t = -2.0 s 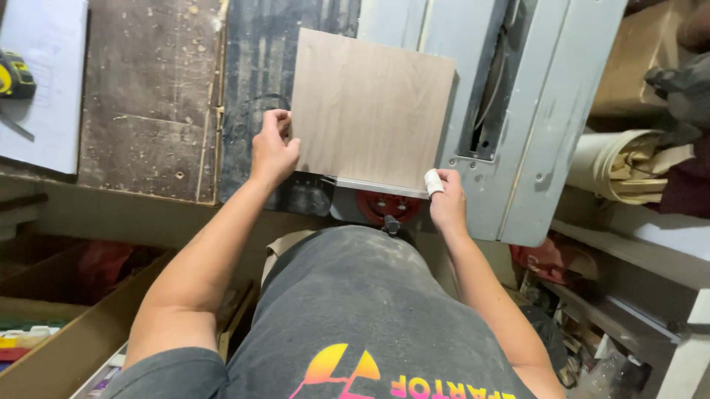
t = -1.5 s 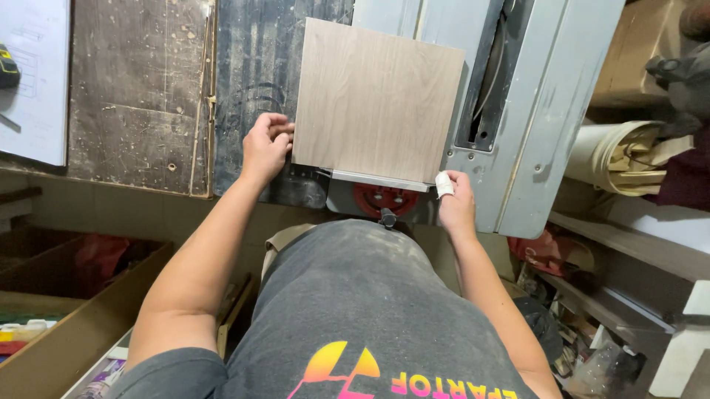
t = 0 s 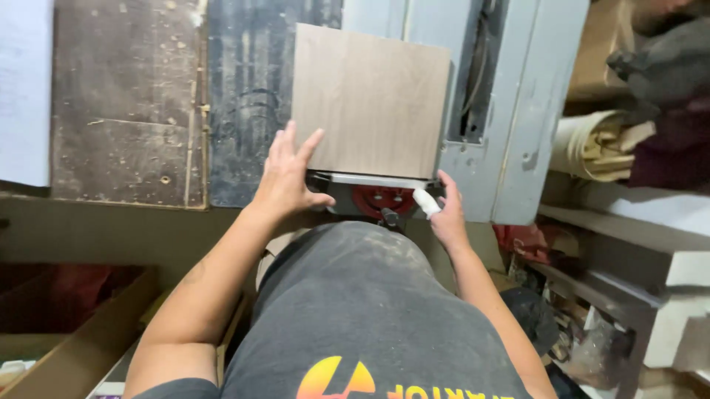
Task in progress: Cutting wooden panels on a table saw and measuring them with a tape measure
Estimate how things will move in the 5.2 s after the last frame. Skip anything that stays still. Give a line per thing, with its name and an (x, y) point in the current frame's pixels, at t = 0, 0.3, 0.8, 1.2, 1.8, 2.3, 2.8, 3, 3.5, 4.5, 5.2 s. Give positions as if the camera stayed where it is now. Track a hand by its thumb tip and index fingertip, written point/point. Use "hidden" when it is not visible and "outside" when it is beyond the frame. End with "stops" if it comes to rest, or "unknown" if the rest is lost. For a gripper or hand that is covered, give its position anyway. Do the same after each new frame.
light wood-grain panel: (369, 104) (369, 107) (373, 108) (371, 108) (368, 112) (369, 136) (371, 146) (374, 153) (379, 158) (394, 162) (412, 165)
red miter gauge with metal fence: (382, 197) (380, 199) (380, 199) (381, 197) (379, 203) (377, 224) (376, 229) (376, 234) (374, 238) stops
left hand: (329, 208)/(320, 132) (331, 191)/(326, 139) (330, 193)/(331, 148) (336, 189)/(324, 142) (322, 188)/(332, 149) (324, 211)/(336, 200) (323, 216)/(328, 170) (327, 221)/(336, 187) (328, 225)/(341, 198) (339, 226)/(353, 206) (346, 234)/(366, 209)
right hand: (418, 195)/(441, 174) (416, 200)/(435, 175) (424, 197)/(432, 182) (417, 199)/(430, 175) (409, 199)/(419, 184) (418, 219)/(419, 209) (425, 226)/(429, 199) (422, 229)/(424, 213) (425, 228)/(434, 208) (439, 237)/(447, 220) (446, 235)/(451, 210)

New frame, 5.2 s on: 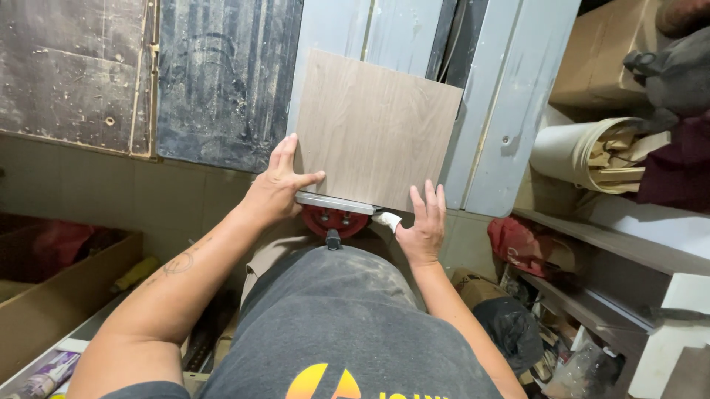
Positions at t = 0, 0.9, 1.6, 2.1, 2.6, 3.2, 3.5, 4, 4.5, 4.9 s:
light wood-grain panel: (375, 135) (378, 137) (387, 140) (394, 139) (395, 139) stops
left hand: (297, 202)/(320, 178) (329, 221)/(338, 165) (332, 216)/(347, 175) (333, 216)/(355, 179) (335, 216)/(356, 180) (337, 214)/(357, 179) stops
right hand: (408, 218)/(412, 189) (404, 212)/(423, 195) (421, 213)/(433, 198) (423, 213)/(441, 199) (427, 212)/(436, 192) (440, 209)/(437, 189) stops

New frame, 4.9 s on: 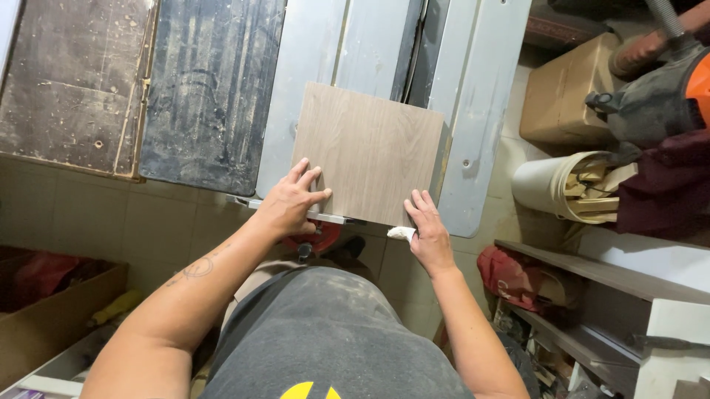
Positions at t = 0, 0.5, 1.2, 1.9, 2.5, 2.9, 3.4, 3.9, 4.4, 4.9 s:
right hand: (412, 226)/(405, 204) (413, 225)/(405, 203) (315, 238)/(309, 229) (335, 204)/(318, 197) (343, 218)/(323, 211) (335, 227)/(328, 212) (337, 223)/(328, 219) (392, 230)/(399, 207) (393, 227)/(400, 207) (398, 221)/(401, 202)

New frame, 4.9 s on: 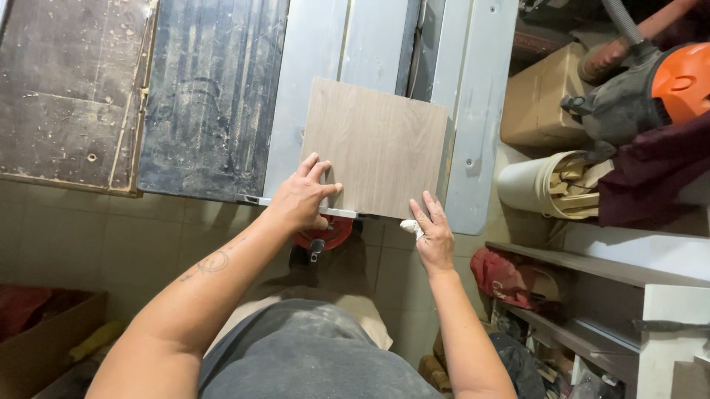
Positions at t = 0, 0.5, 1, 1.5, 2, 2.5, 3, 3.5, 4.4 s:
light wood-grain panel: (372, 151) (373, 149) (374, 148) (373, 147) (375, 141) stops
left hand: (322, 223)/(338, 190) (321, 221)/(338, 189) (323, 221)/(339, 187) (322, 220)/(340, 185) (324, 214)/(341, 182) (323, 216)/(341, 182) (323, 216)/(341, 179) (319, 214)/(343, 178) (322, 225)/(326, 200)
right hand: (408, 223)/(411, 203) (407, 220)/(407, 206) (334, 240)/(327, 246) (328, 238)/(327, 243) (335, 235)/(334, 238) (418, 209)/(417, 195) (411, 212)/(419, 191) stops

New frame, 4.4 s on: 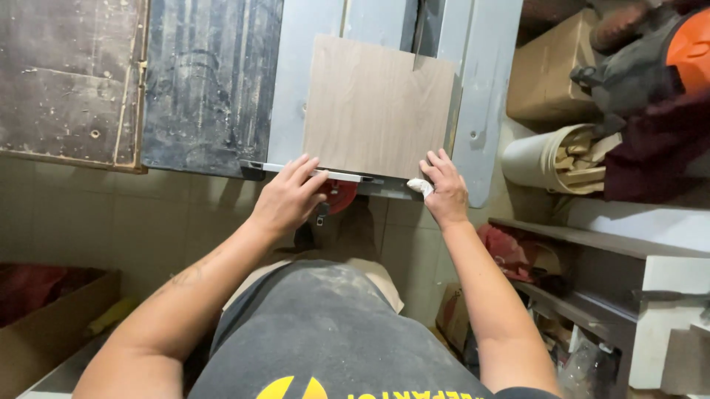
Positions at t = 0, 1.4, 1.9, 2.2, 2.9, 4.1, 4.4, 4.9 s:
left hand: (325, 197)/(329, 171) (322, 198)/(340, 148) (325, 196)/(340, 144) (322, 189)/(339, 146) (323, 184)/(340, 145) (324, 180)/(341, 142) stops

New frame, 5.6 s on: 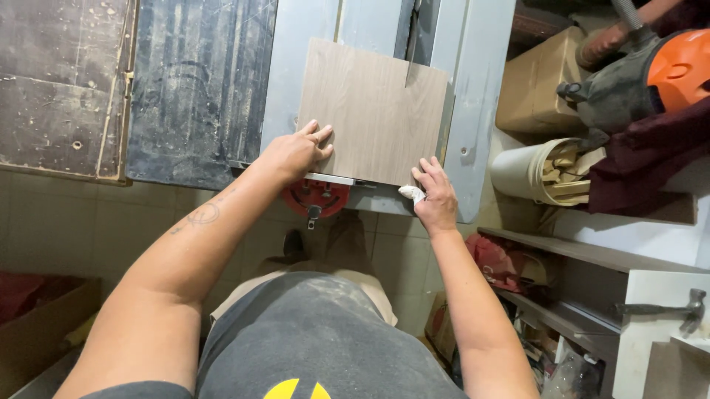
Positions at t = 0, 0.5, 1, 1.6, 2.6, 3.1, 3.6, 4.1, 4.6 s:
left hand: (313, 169)/(331, 152) (308, 158)/(332, 150) (307, 169)/(336, 144) (311, 237)/(316, 200) (317, 215)/(316, 189) (316, 207)/(326, 165) (321, 222)/(327, 166) (323, 186)/(328, 155) (320, 166)/(319, 158)

